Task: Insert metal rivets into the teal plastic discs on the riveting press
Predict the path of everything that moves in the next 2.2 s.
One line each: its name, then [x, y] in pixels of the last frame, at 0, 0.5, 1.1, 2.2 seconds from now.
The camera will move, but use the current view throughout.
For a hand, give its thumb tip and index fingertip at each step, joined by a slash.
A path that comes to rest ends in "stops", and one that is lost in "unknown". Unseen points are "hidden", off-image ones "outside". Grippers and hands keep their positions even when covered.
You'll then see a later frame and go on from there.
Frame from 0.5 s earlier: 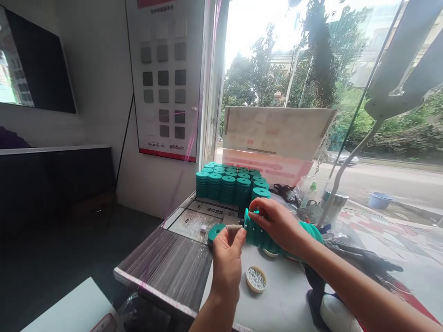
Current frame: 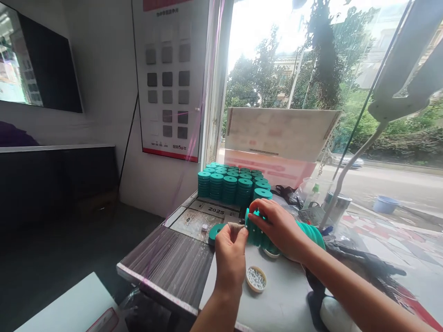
left hand: [246, 227]/[246, 233] [244, 235]/[241, 242] [260, 258]/[256, 259] [247, 226]/[245, 232]
right hand: [250, 214]/[252, 216] [254, 213]/[255, 219] [255, 251]/[260, 265] [246, 215]/[247, 220]

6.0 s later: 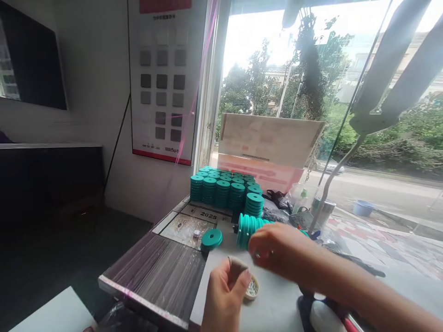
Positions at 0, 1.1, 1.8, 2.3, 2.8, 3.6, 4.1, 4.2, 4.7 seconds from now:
left hand: [253, 267]/[251, 276] [246, 241]/[249, 248] [221, 245]/[232, 255] unknown
right hand: [257, 256]/[254, 261] [247, 235]/[248, 232] [255, 224]/[254, 226] unknown

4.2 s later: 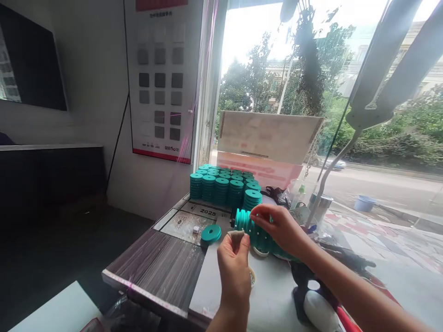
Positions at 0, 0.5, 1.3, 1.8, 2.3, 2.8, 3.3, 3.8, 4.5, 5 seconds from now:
left hand: [249, 233]/[249, 239] [250, 234]/[251, 238] [203, 240]/[209, 245] unknown
right hand: [252, 213]/[253, 219] [250, 227]/[251, 224] [262, 228]/[260, 227] [253, 285]/[254, 291] [252, 279]/[252, 291] [269, 285]/[267, 298] [259, 215]/[261, 220] [258, 225]/[259, 227] [270, 260]/[268, 267] [278, 273]/[282, 286]

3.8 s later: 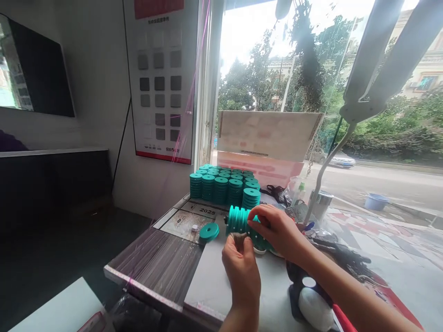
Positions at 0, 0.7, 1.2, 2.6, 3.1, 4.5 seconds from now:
left hand: [246, 235]/[250, 239] [258, 255]/[256, 264] [262, 273]/[256, 281] [247, 233]/[250, 237] [247, 235]/[250, 239] [250, 281]/[251, 284]
right hand: [249, 222]/[250, 225] [255, 256]/[254, 262] [267, 268]/[268, 281] [246, 217]/[248, 223] [248, 233]/[249, 227] [242, 278]/[244, 290]

